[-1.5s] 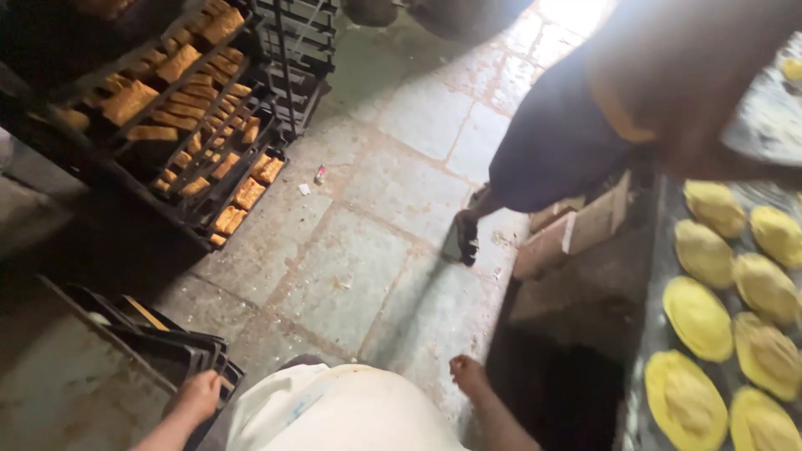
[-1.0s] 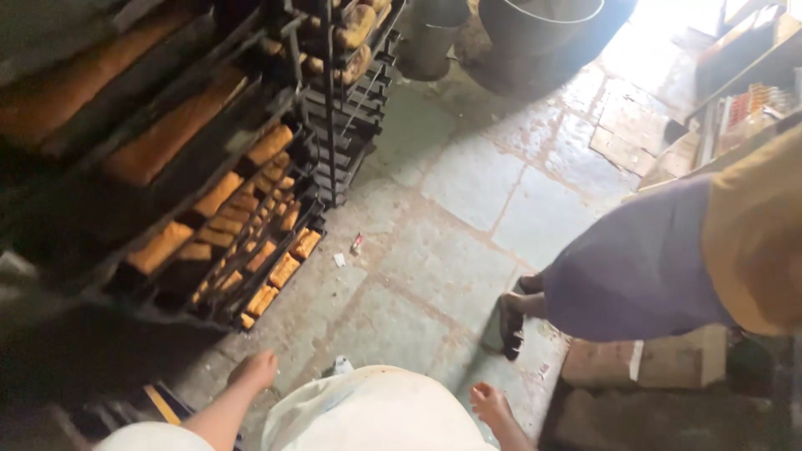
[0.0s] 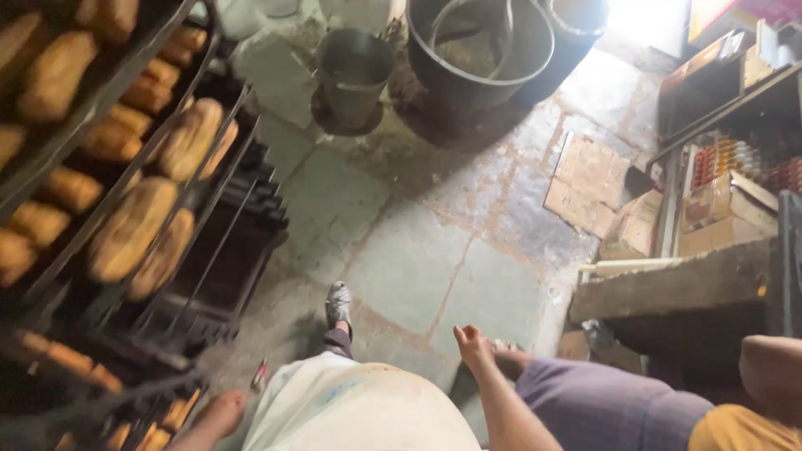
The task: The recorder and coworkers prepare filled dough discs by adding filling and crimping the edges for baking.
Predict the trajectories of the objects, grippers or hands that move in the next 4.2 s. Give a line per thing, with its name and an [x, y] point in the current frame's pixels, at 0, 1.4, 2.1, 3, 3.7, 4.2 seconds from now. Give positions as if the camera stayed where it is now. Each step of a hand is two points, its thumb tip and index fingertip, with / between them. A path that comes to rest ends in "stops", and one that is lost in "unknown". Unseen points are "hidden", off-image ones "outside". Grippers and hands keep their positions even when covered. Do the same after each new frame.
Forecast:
left hand: [245, 391]/[243, 395] [441, 120]/[433, 125] [548, 33]/[541, 39] outside/[567, 2] outside outside
right hand: [455, 328]/[460, 332] [598, 155]/[600, 162] [605, 156]/[607, 164] [673, 57]/[667, 75] outside outside

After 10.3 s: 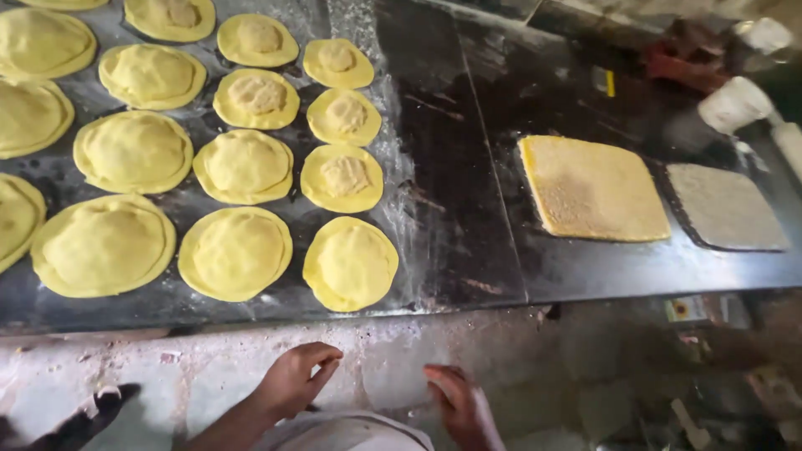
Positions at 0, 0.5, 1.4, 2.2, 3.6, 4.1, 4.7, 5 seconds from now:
filled yellow dough disc: [351, 264] [351, 264] [350, 270] [448, 255] [454, 250] [447, 250] [452, 250] [455, 258]
left hand: [337, 366]/[339, 359] [369, 320]/[366, 309] [335, 330]/[333, 321] [430, 257]/[410, 240] [438, 276]/[429, 260] [449, 311]/[446, 279] [444, 275]/[436, 247] [437, 264]/[454, 248]
right hand: [431, 386]/[428, 370] [419, 265]/[409, 248] [350, 238]/[352, 241] [464, 252]/[468, 234] [478, 283]/[467, 264] [460, 309]/[449, 289] [470, 274]/[469, 248] [472, 263]/[466, 244]

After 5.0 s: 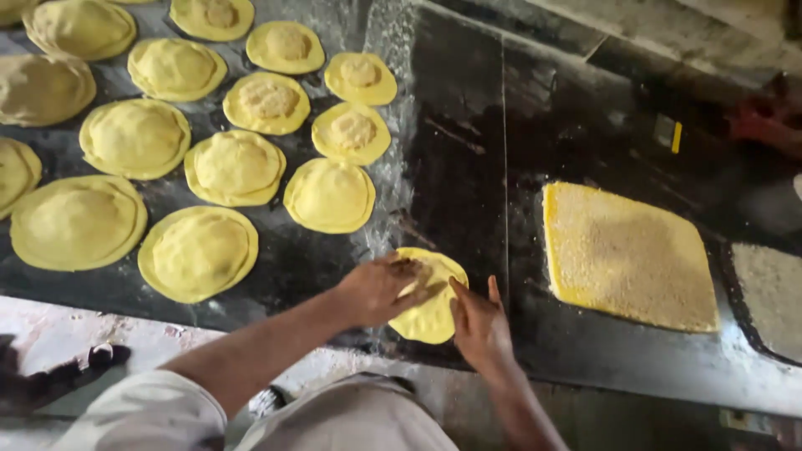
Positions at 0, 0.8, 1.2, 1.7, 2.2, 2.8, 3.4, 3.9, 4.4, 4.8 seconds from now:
left hand: [405, 296]/[430, 282] [439, 286]/[438, 263] [433, 265]/[434, 249] [414, 275]/[426, 252] [401, 296]/[418, 268] [390, 324]/[396, 299] [393, 343]/[402, 317] [395, 330]/[404, 310] [340, 294]/[334, 270] [340, 295]/[330, 273]
right hand: [448, 303]/[447, 280] [440, 277]/[438, 268] [442, 261]/[438, 253] [448, 272]/[442, 250] [460, 287]/[452, 266] [455, 323]/[447, 299] [434, 347]/[431, 323] [428, 348]/[423, 326] [442, 245]/[438, 231] [434, 250]/[435, 241]

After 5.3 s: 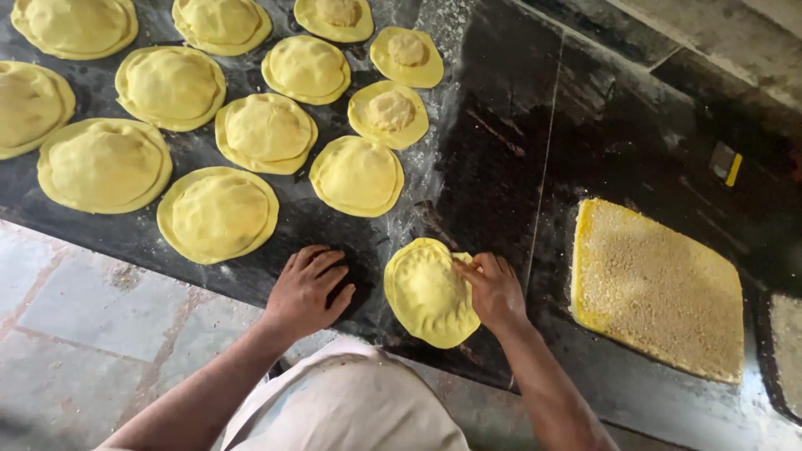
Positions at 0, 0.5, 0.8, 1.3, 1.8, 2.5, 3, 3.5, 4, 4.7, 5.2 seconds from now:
left hand: [350, 288]/[343, 269] [344, 291]/[343, 272] [344, 289]/[343, 272] [341, 290]/[342, 275] [341, 293]/[342, 276] [338, 294]/[339, 280] [337, 296]/[339, 282] [337, 298]/[338, 286] stops
right hand: [471, 276]/[455, 265] [461, 262]/[461, 251] [475, 288]/[464, 273] [472, 297]/[464, 278] [474, 282]/[475, 274] [470, 310]/[468, 291] [470, 314]/[473, 298] [471, 317]/[479, 307] [467, 316]/[480, 314] [450, 332]/[458, 323] [456, 332]/[467, 329]

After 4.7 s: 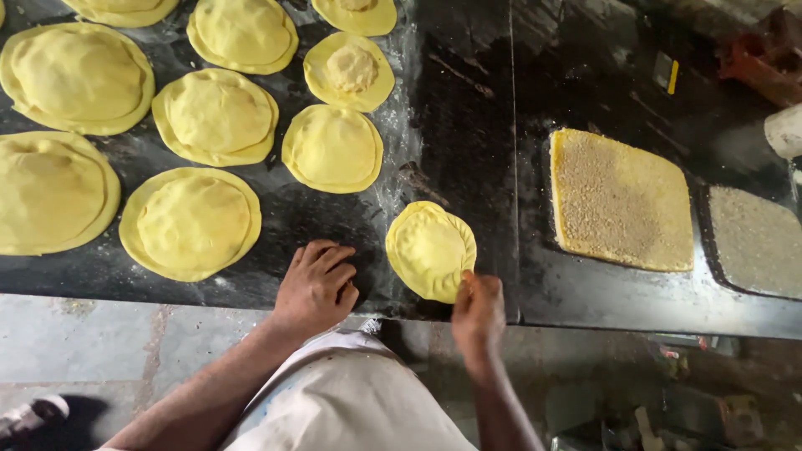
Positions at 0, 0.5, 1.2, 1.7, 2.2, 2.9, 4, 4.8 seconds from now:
filled yellow dough disc: [431, 252] [433, 251] [433, 251] [442, 257] [447, 242] [437, 242] stops
left hand: [349, 285]/[350, 273] [349, 285]/[350, 273] [353, 282]/[353, 267] [357, 278]/[354, 260] [359, 276]/[354, 255] [360, 276]/[355, 256] [359, 277]/[355, 263] [356, 277]/[352, 264]
right hand: [463, 287]/[468, 277] [466, 284]/[476, 279] [466, 241]/[484, 225] [460, 254]/[478, 224] [477, 184]/[467, 162] [468, 219]/[472, 204] [482, 252]/[474, 238] [476, 248]/[484, 237]

